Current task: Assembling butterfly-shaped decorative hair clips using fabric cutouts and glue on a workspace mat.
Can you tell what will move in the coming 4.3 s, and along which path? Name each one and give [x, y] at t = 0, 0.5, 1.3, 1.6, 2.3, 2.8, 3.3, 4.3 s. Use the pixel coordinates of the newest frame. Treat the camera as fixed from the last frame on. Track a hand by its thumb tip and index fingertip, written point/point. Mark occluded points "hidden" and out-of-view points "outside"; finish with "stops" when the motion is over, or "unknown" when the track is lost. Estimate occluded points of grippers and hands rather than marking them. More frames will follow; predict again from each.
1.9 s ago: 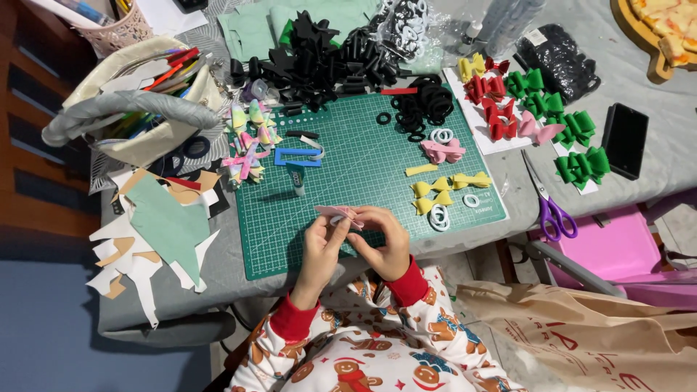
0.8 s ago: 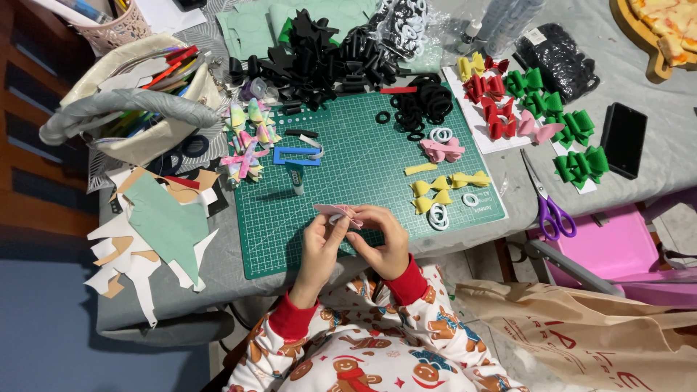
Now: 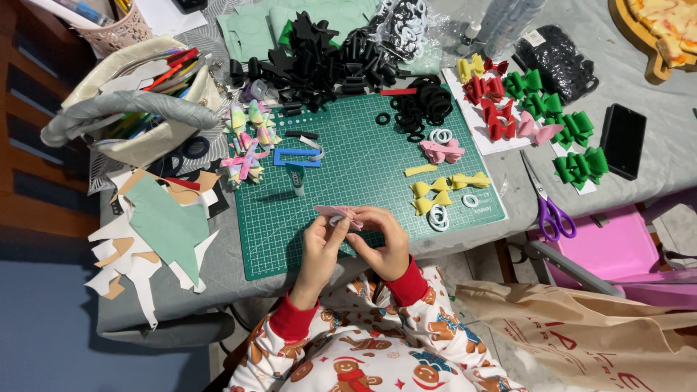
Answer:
right hand: [350, 235]/[358, 215] [349, 235]/[358, 216] [349, 235]/[357, 216] [349, 235]/[358, 217] [347, 237]/[356, 218] [350, 235]/[358, 221] [364, 227]/[371, 214] [368, 228]/[375, 218]

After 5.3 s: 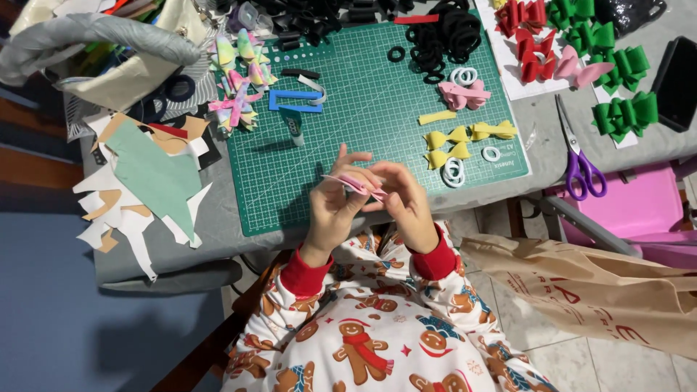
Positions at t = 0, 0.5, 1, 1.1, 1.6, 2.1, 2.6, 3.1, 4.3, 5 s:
pink butterfly hair tie: [358, 185] [362, 195] [362, 194] [363, 193] [362, 194] [362, 195] [361, 196] [363, 204] [383, 172] [575, 72]
left hand: [370, 191]/[373, 188] [373, 202]/[374, 196] [374, 201]/[375, 196] [374, 202]/[375, 197] [371, 203]/[371, 199] [372, 204]/[374, 199] [372, 204]/[370, 196] [379, 212]/[371, 204] [370, 175]/[372, 165] [354, 216]/[356, 198]
right hand: [392, 196]/[375, 168] [395, 182]/[357, 183] [388, 183]/[364, 193] [386, 183]/[365, 193] [388, 188]/[369, 194] [391, 190]/[356, 185] [389, 194]/[356, 180] [391, 201]/[364, 174] [395, 179]/[402, 145] [582, 83]/[590, 76]

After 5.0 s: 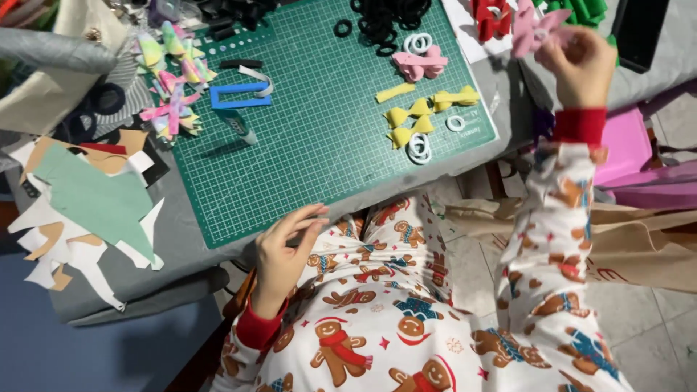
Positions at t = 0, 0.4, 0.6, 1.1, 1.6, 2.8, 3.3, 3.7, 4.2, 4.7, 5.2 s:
pink butterfly cutout: [420, 63] [420, 63] [420, 63] [415, 68] [405, 65] [327, 167] [330, 176] [323, 177] stops
pink butterfly cutout: hidden hidden hidden hidden hidden [411, 70] [411, 72] [399, 90] [290, 165] [252, 187] [247, 190]
pink fabric strip: hidden hidden hidden hidden [407, 64] [319, 124] stops
pink fabric strip: hidden hidden hidden hidden hidden [414, 66] [416, 69] [401, 87] [320, 118] stops
left hand: [319, 223]/[319, 204] [316, 221]/[317, 213] [320, 221]/[320, 214] [309, 223]/[309, 214] [325, 202]/[322, 180] [320, 171]/[321, 165] [331, 196]/[324, 174] [327, 163]/[318, 126] [274, 174]/[278, 178] [246, 181]/[238, 172] [213, 174]/[199, 163]
right hand: [546, 42]/[554, 33] [545, 29]/[568, 6] [457, 52]/[461, 30] [420, 73]/[418, 54] [409, 73]/[412, 60] [417, 68]/[417, 56] [423, 74]/[421, 54] [401, 104]/[402, 71] [335, 112]/[329, 100] [429, 55]/[425, 46] [409, 53]/[416, 43]

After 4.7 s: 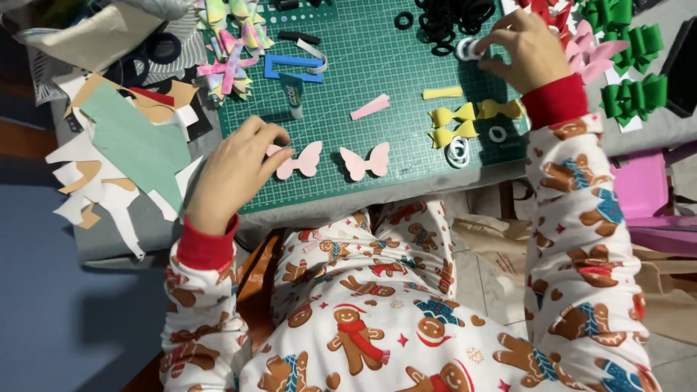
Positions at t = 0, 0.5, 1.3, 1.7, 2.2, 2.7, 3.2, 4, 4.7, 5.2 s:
pink butterfly cutout: [295, 161] [293, 163] [293, 163] [293, 163] [302, 165] [313, 161] stops
white hair elastic: [472, 49] [471, 50] [396, 77] [348, 93] stops
white hair elastic: [467, 50] [468, 53] [392, 80] [346, 97] stops
teal glue tube: [292, 93] [292, 93] [299, 79] [392, 110] [380, 130] [373, 133] [364, 133] [348, 145] stops
left hand: [290, 154]/[282, 143] [262, 141]/[249, 126] [307, 112]/[294, 101] [326, 204]/[292, 151] [341, 224]/[307, 164] [369, 223]/[328, 164] [368, 219]/[327, 164] [365, 218]/[330, 164] stops
right hand: [485, 62]/[484, 52] [469, 55]/[479, 47] [303, 80]/[306, 66] [421, 99]/[403, 96] [402, 124]/[389, 119] [388, 124]/[379, 123] [373, 130]/[366, 122] [351, 143]/[355, 142] stops

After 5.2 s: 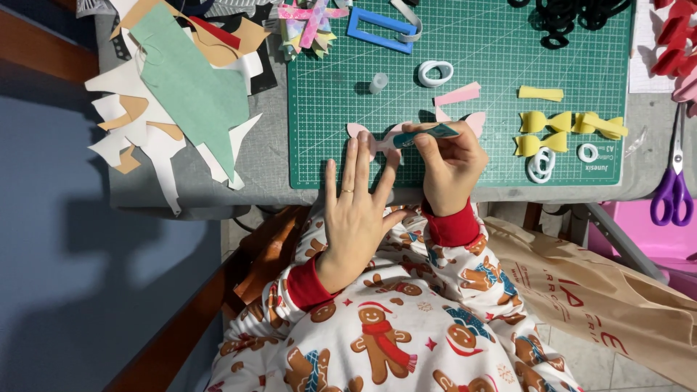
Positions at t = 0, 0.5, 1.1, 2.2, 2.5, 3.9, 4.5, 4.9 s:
pink butterfly cutout: [376, 142] [377, 142] [378, 141] [383, 148] [393, 148] [394, 142] [384, 135] [381, 136]
white hair elastic: [438, 72] [438, 72] hidden [450, 68] [407, 136] [385, 140] [382, 141] [380, 143]
teal glue tube: [423, 134] [426, 137] [426, 73] [397, 72] stops
left hand: [406, 213]/[394, 149] [407, 217]/[394, 150] [409, 216]/[394, 150] [395, 181]/[385, 156] [407, 152]/[399, 126] [375, 141]/[374, 126] [370, 142]/[368, 137] [370, 143]/[367, 137]
right hand: [421, 133]/[428, 131] [426, 137]/[434, 134] [428, 73]/[437, 59] [454, 67]/[469, 63] [426, 134]/[442, 127] [392, 142]/[405, 124] [393, 146]/[404, 136] [391, 146]/[400, 135]

